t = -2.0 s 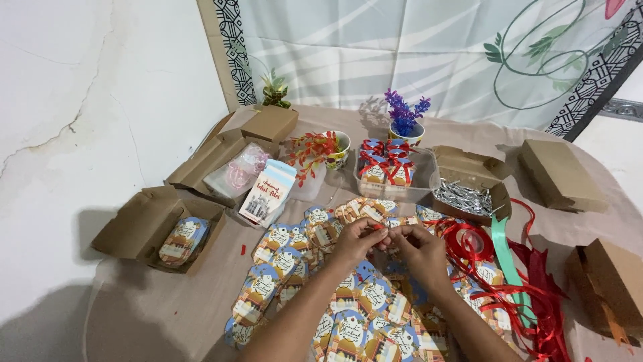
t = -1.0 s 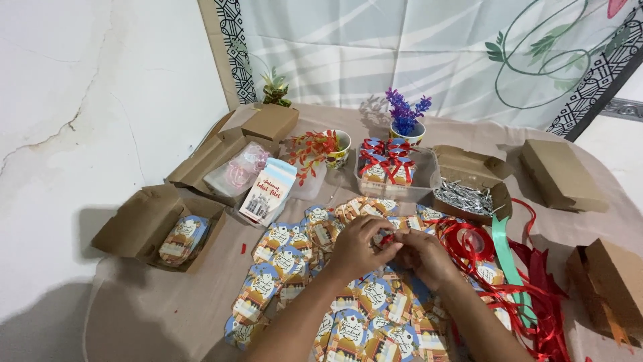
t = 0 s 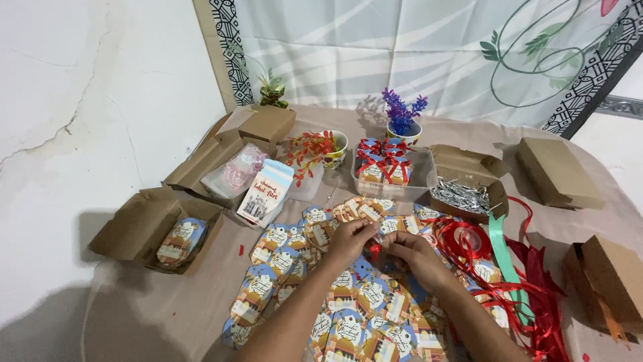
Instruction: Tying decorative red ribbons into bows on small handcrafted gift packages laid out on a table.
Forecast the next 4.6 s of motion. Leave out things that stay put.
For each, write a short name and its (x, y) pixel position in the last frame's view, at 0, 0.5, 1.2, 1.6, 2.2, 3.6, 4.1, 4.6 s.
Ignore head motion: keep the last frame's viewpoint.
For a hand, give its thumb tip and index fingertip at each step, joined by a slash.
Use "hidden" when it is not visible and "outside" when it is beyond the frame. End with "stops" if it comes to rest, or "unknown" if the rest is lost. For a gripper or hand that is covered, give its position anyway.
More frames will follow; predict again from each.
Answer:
small red ribbon bow: (375, 248) (379, 233) (381, 228) stops
left hand: (377, 226)/(376, 239) (393, 237)/(385, 239) (383, 229)/(380, 229) (381, 228)/(382, 230) (388, 224)/(386, 230) (382, 234)/(385, 236) (385, 232)/(387, 235) (383, 229)/(383, 228)
right hand: (382, 246)/(381, 250) (388, 238)/(384, 241) (391, 228)/(388, 234) (391, 232)/(391, 232) (389, 241)/(391, 225) (389, 232)/(388, 234) (388, 230)/(385, 236) (386, 238)/(385, 242)

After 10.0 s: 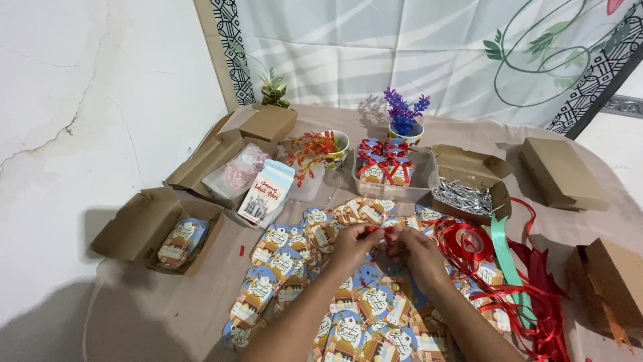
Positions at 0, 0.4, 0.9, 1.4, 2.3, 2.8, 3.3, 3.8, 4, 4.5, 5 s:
small red ribbon bow: (383, 231) (388, 240) (389, 239) (388, 242) (392, 246) (396, 251) (387, 234) (391, 229) (391, 230) (388, 229) (385, 229)
left hand: (385, 232)/(383, 234) (390, 237)/(387, 235) (387, 239)/(388, 238) (387, 243)/(389, 238) (393, 243)/(394, 240) (395, 246)/(397, 242) (386, 236)/(384, 236) (386, 236)/(387, 236) (384, 234)/(386, 237) (389, 232)/(388, 236) (385, 228)/(385, 235)
right hand: (395, 227)/(389, 237) (395, 222)/(391, 234) (402, 227)/(398, 232) (400, 226)/(403, 242) (400, 233)/(395, 243) (398, 233)/(399, 241) (404, 219)/(397, 239) (397, 227)/(398, 235) (396, 227)/(397, 235) (387, 239)/(389, 241) (385, 239)/(386, 241)

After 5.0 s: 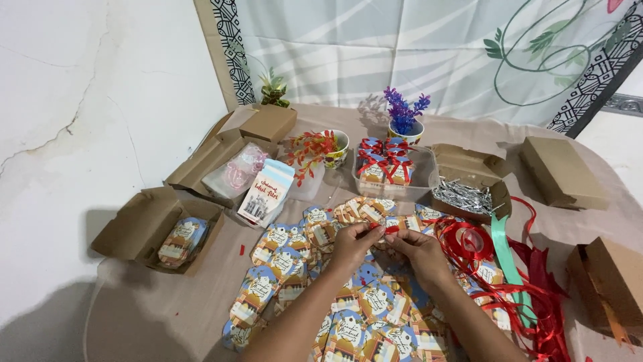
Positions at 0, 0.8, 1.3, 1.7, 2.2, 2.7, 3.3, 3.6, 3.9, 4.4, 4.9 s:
small red ribbon bow: (385, 228) (388, 229) (392, 227) (393, 229) (392, 229) (392, 229) (399, 227) (410, 222) stops
blue and brown printed gift tag: (377, 302) (377, 302) (377, 302) (377, 302) (377, 302) (377, 302) (377, 302) (377, 302) (377, 302) (378, 300) (373, 286)
left hand: (385, 228)/(385, 234) (388, 232)/(386, 235) (386, 234)/(386, 236) (386, 237)/(387, 241) (385, 236)/(384, 240) (386, 237)/(386, 239) (380, 224)/(385, 233) (373, 220)/(382, 229) (380, 229)/(380, 225) (380, 329)/(391, 287) (374, 295)/(384, 264)
right hand: (385, 238)/(386, 241) (388, 230)/(388, 233) (387, 228)/(391, 236) (389, 230)/(392, 237) (386, 231)/(389, 237) (387, 230)/(389, 234) (401, 228)/(402, 235) (409, 224)/(407, 229) (416, 220)/(411, 229) stops

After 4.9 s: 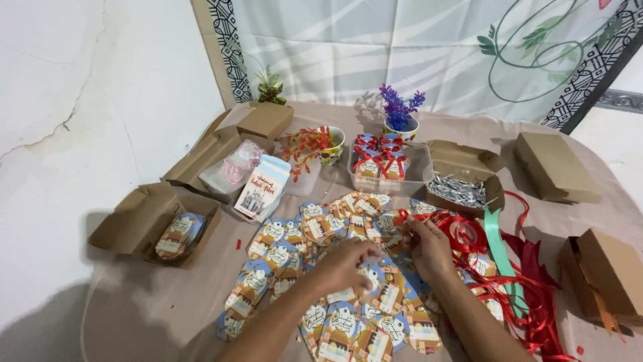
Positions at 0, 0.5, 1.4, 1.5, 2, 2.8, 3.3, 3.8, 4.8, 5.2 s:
small red ribbon bow: (408, 215) (407, 216) (381, 231) (384, 230) (389, 227) stops
blue and brown printed gift tag: (369, 281) (374, 224) (378, 235) (378, 235) (379, 236) (379, 236) (381, 238) stops
left hand: (370, 289)/(380, 258) (370, 212)/(369, 212) (372, 218)/(372, 210) (371, 218)/(373, 210) (370, 217)/(372, 209) (369, 222)/(377, 207) (378, 222)/(380, 200) (384, 225)/(390, 217) stops
right hand: (411, 218)/(408, 225) (407, 218)/(407, 221) (381, 230)/(380, 225) (384, 229)/(382, 227) (392, 226)/(387, 229) (395, 227)/(390, 227) (391, 228)/(387, 228) (393, 227)/(396, 231) (381, 229)/(386, 216) (385, 231)/(388, 220)

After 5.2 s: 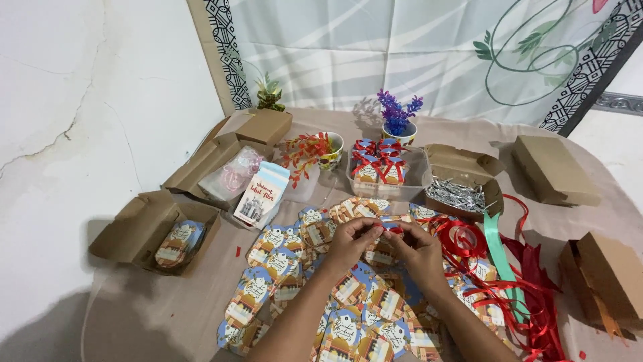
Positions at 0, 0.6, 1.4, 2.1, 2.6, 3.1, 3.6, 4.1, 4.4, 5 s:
left hand: (380, 227)/(385, 223) (380, 227)/(385, 223) (386, 234)/(387, 223) (385, 233)/(385, 233) (383, 233)/(384, 233) (390, 232)/(384, 244) (374, 224)/(371, 238) (380, 226)/(376, 228) (382, 225)/(382, 231) (381, 225)/(379, 238)
right hand: (383, 236)/(386, 224) (385, 235)/(389, 230) (381, 234)/(385, 232) (382, 235)/(387, 228) (382, 234)/(386, 228) (392, 233)/(393, 230) (391, 226)/(387, 226) (387, 231)/(384, 232) (384, 232)/(384, 236) (385, 232)/(382, 238)

